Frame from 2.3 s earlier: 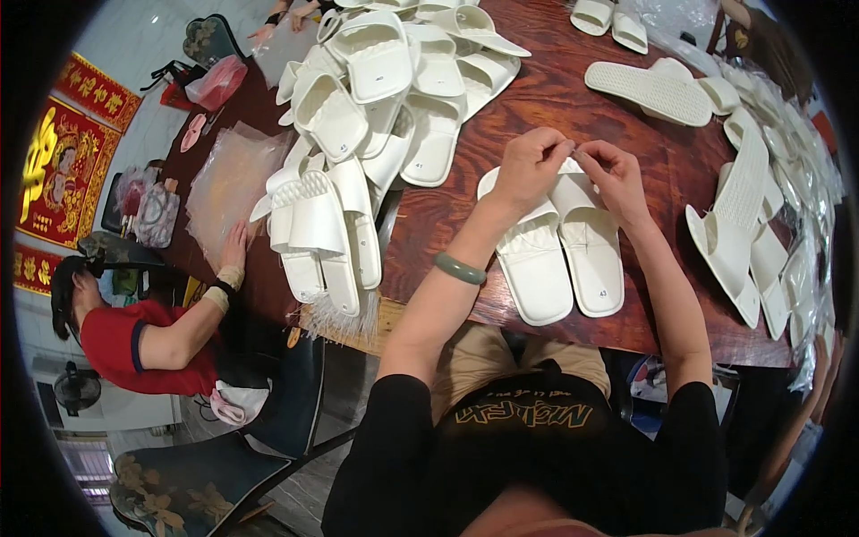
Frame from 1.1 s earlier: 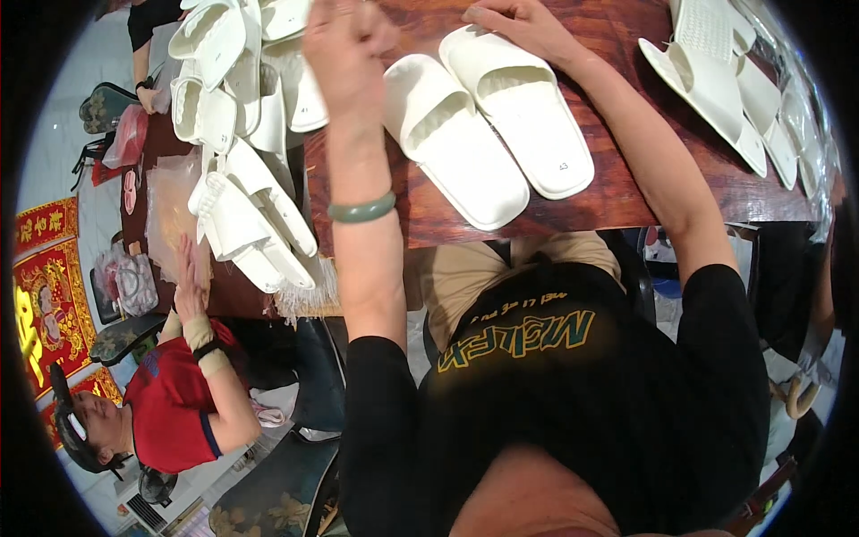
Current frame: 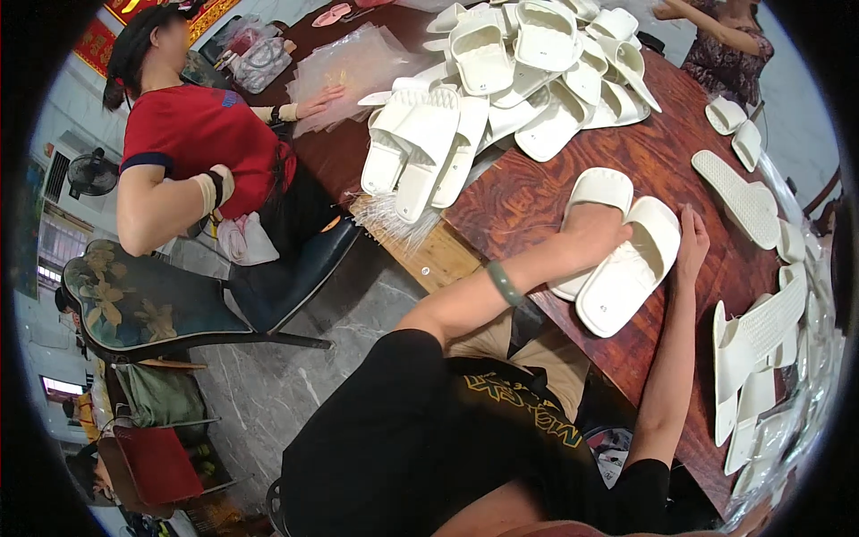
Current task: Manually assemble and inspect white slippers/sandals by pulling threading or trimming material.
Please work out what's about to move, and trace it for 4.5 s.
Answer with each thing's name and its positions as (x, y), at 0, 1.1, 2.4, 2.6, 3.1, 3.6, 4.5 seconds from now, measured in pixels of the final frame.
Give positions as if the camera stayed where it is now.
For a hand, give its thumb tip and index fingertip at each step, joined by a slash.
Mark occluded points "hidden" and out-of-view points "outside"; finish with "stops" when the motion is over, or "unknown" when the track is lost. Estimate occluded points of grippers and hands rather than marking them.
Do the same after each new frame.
white slipper, left foot: (727, 376) (727, 376) (727, 376) (727, 376) (637, 350) (609, 275) (621, 258)
white slipper, right foot: (762, 326) (762, 326) (715, 312) (743, 362) (728, 397) (671, 317) (674, 302)
thin clear plastic tie: hidden hidden hidden hidden (721, 323) (700, 327) (634, 338)
left hand: (629, 231)/(609, 232) (431, 57)/(423, 64) (616, 268)/(611, 264) (673, 350)/(681, 327) (689, 284)/(678, 285) (638, 186)/(639, 195) (658, 307)/(669, 319)
right hand: (687, 207)/(678, 205) (655, 190)/(650, 192) (747, 322)/(751, 305) (764, 369)/(770, 348) (740, 413)/(747, 400) (704, 352)/(704, 329) (621, 360)/(611, 354)

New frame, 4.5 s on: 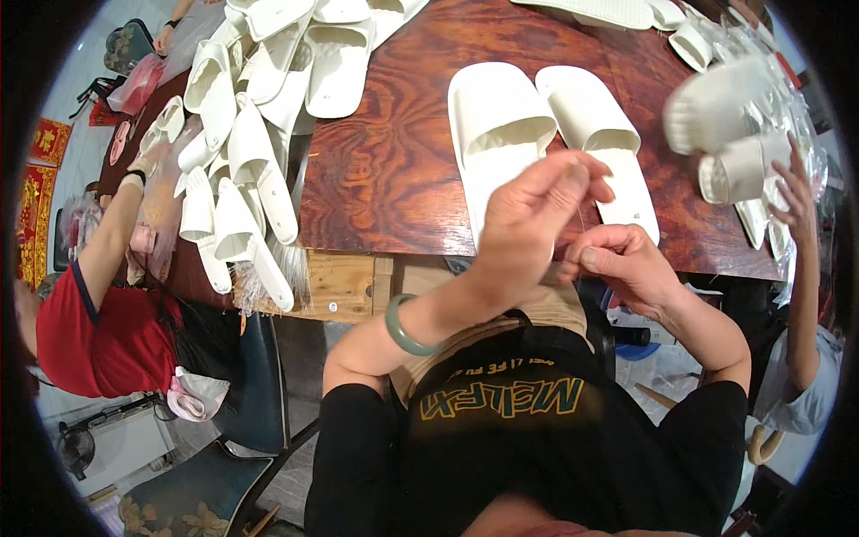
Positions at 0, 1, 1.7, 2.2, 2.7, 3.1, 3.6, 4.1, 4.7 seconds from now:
white slipper, left foot: (497, 148) (506, 171) (518, 175) (504, 170) (483, 187) stops
white slipper, right foot: (600, 150) (600, 150) (600, 150) (600, 150) (596, 155) (594, 166) (589, 152) (553, 181) (553, 181)
thin clear plastic tie: (581, 219) hidden hidden hidden (559, 182) (544, 149) (520, 103) (492, 57) (478, 33)
left hand: (585, 170)/(606, 172) (466, 57)/(461, 70) (513, 69)/(508, 78) (479, 44)/(477, 56) (563, 69)/(559, 79) (568, 92)/(566, 95) (511, 37)/(518, 45) (475, 34)/(486, 41) (459, 35)/(470, 43)
right hand: (585, 250)/(568, 250) (534, 182)/(528, 194) (523, 139)/(513, 149) (561, 186)/(553, 195) (623, 237)/(607, 210) (596, 164)/(589, 155) (609, 112)/(604, 92) (513, 66)/(505, 71) (500, 48)/(495, 43)

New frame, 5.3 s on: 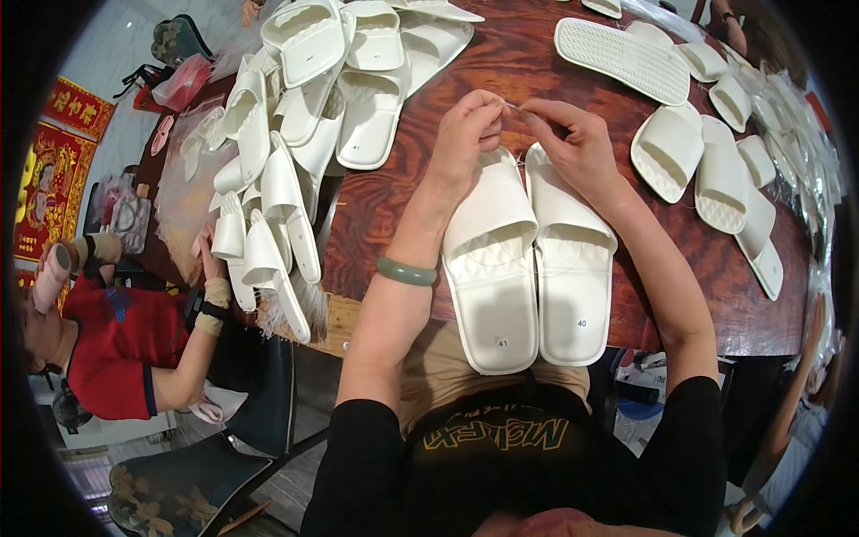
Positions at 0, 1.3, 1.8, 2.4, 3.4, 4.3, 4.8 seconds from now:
thin clear plastic tie: (513, 107) (530, 107) (539, 105) (526, 118) (530, 120) (529, 126) (529, 130)
left hand: (496, 104)/(508, 112) (515, 99)/(519, 108) (523, 110)/(522, 120) (519, 117)/(526, 127) (528, 120)/(535, 130) (507, 103)/(515, 121) (523, 119)/(530, 141)

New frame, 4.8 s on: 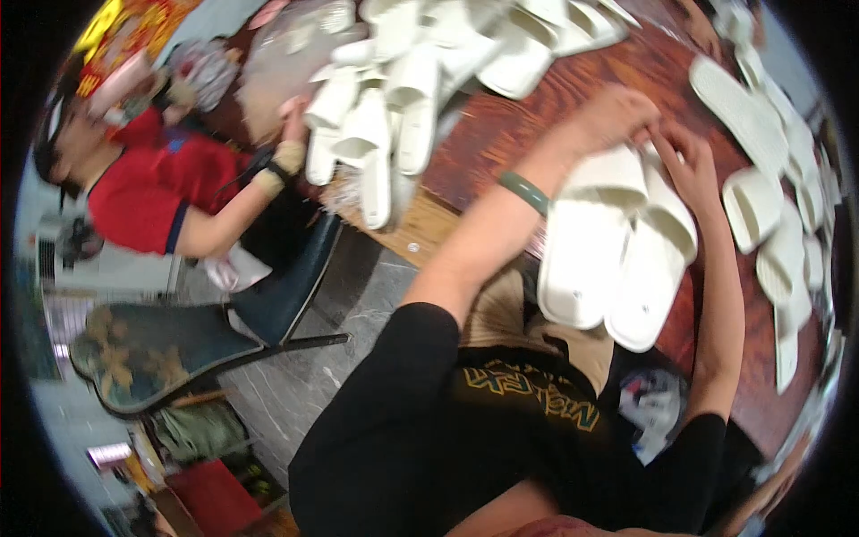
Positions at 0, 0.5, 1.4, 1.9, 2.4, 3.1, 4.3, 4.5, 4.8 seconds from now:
white slipper, left foot: (591, 235) (591, 235) (591, 235) (591, 235) (591, 235) (588, 187) hidden hidden hidden
white slipper, right foot: (654, 255) (654, 255) (654, 255) (654, 255) (654, 255) (644, 242) (402, 60) stops
left hand: (654, 114)/(653, 135) (649, 104)/(647, 125) (653, 113)/(654, 115) (652, 122)/(651, 124) (656, 116)/(653, 121) (637, 203)/(625, 178) (369, 66)/(361, 52) (350, 96)/(340, 78) (435, 146)/(428, 113)
right hand: (657, 140)/(654, 139) (663, 129)/(656, 128) (658, 134)/(654, 139) (654, 134)/(651, 138) (657, 130)/(652, 135) (669, 125)/(661, 138) (665, 142)/(666, 144) (660, 154)/(662, 147) (723, 115)/(734, 83)

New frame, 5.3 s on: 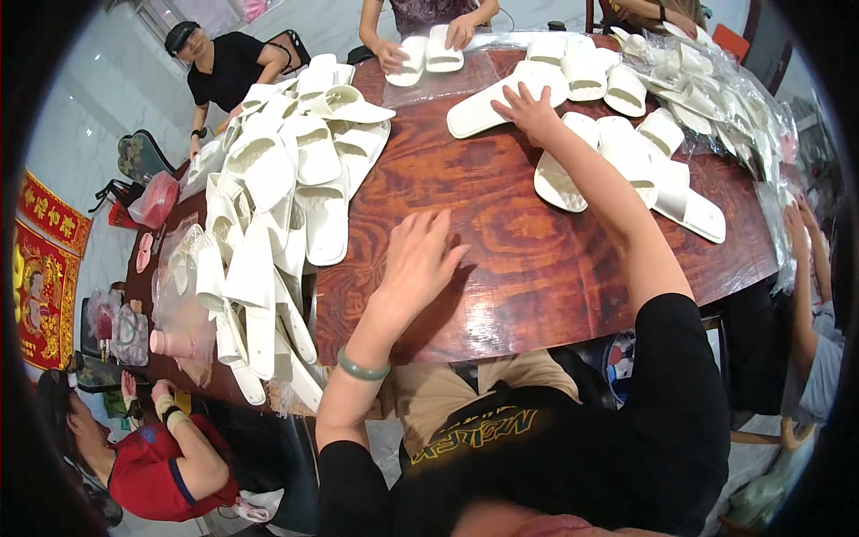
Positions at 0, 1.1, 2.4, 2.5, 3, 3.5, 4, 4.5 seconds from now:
white slipper, left foot: (506, 102) (482, 77) (386, 280) (391, 281) (423, 289) (410, 281) (364, 290) (364, 293)
white slipper, right foot: (537, 72) (530, 94) (472, 266) (504, 248) (478, 240) (485, 297) (485, 231) (455, 246)
left hand: (461, 248)/(444, 210) (473, 102)/(469, 99) (387, 307)/(382, 282) (393, 310)/(388, 284) (412, 308)/(392, 281) (391, 307)/(371, 279) (364, 325)/(346, 297) (363, 325)/(343, 299)
right hand: (528, 128)/(500, 98) (524, 82)/(531, 73) (533, 277)/(510, 255) (560, 217)/(532, 208) (479, 208)/(476, 202) (548, 267)/(527, 251) (538, 184)/(514, 187) (489, 295)/(481, 220)

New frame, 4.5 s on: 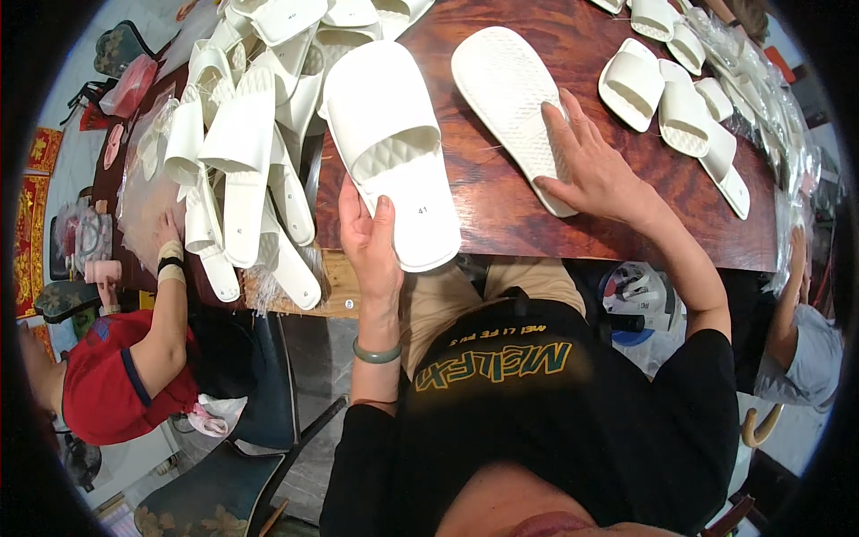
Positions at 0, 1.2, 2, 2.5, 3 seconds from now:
white slipper, left foot: (393, 156) (465, 138) (452, 138) stops
white slipper, right foot: (518, 121) (542, 132) (536, 130) stops
left hand: (387, 196)/(361, 162) (467, 156)/(427, 119) (475, 268)/(450, 228) (434, 300)/(421, 271) (448, 300)/(439, 277)
right hand: (539, 186)/(553, 102) (583, 160)/(585, 136) (618, 221)/(613, 206) (615, 294)/(612, 292) (596, 293)/(604, 275)

